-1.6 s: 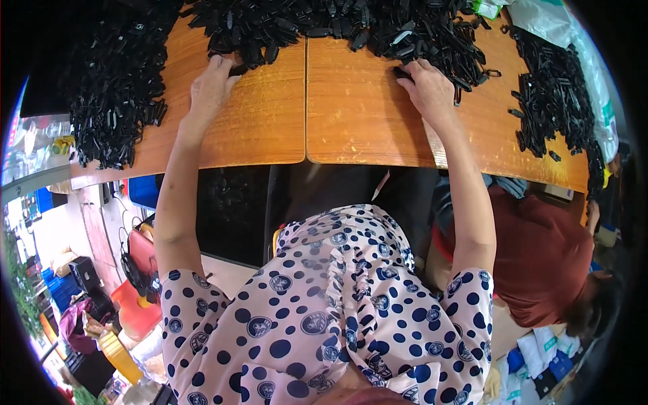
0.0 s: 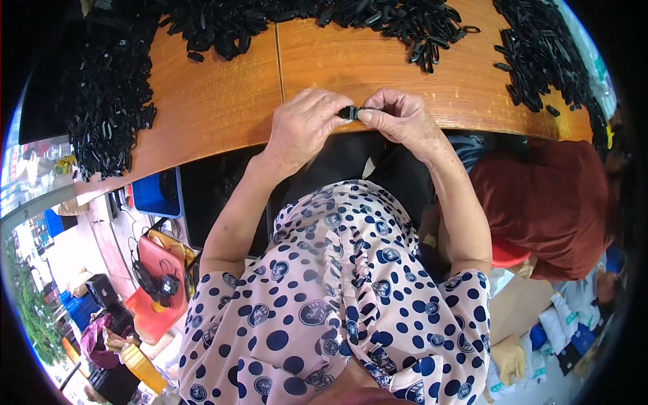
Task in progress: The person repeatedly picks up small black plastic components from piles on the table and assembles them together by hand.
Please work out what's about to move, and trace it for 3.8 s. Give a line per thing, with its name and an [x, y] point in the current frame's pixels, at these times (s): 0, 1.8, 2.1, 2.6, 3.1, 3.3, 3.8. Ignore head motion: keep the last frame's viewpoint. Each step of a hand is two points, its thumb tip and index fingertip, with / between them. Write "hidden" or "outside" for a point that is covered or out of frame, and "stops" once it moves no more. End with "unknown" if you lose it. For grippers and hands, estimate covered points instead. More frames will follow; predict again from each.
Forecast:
black plastic buckle piece: [346, 112] [254, 171] hidden hidden hidden hidden hidden
black plastic clip insert: [356, 113] [263, 174] hidden hidden hidden hidden hidden
black plastic buckle piece: hidden hidden hidden hidden [313, 79] [330, 85] [335, 105]
black plastic clip insert: hidden hidden hidden [372, 26] [330, 80] [346, 89] [349, 107]
left hand: [342, 121]/[345, 103] [251, 165]/[260, 156] [203, 170]/[196, 162] [219, 52]/[220, 44] [309, 87]/[310, 64] [326, 98]/[330, 76] [334, 117]/[337, 97]
right hand: [363, 112]/[366, 111] [283, 160]/[280, 148] [364, 16]/[354, 1] [364, 8]/[363, 5] [342, 75]/[336, 73] [358, 84]/[349, 84] [360, 104]/[353, 104]

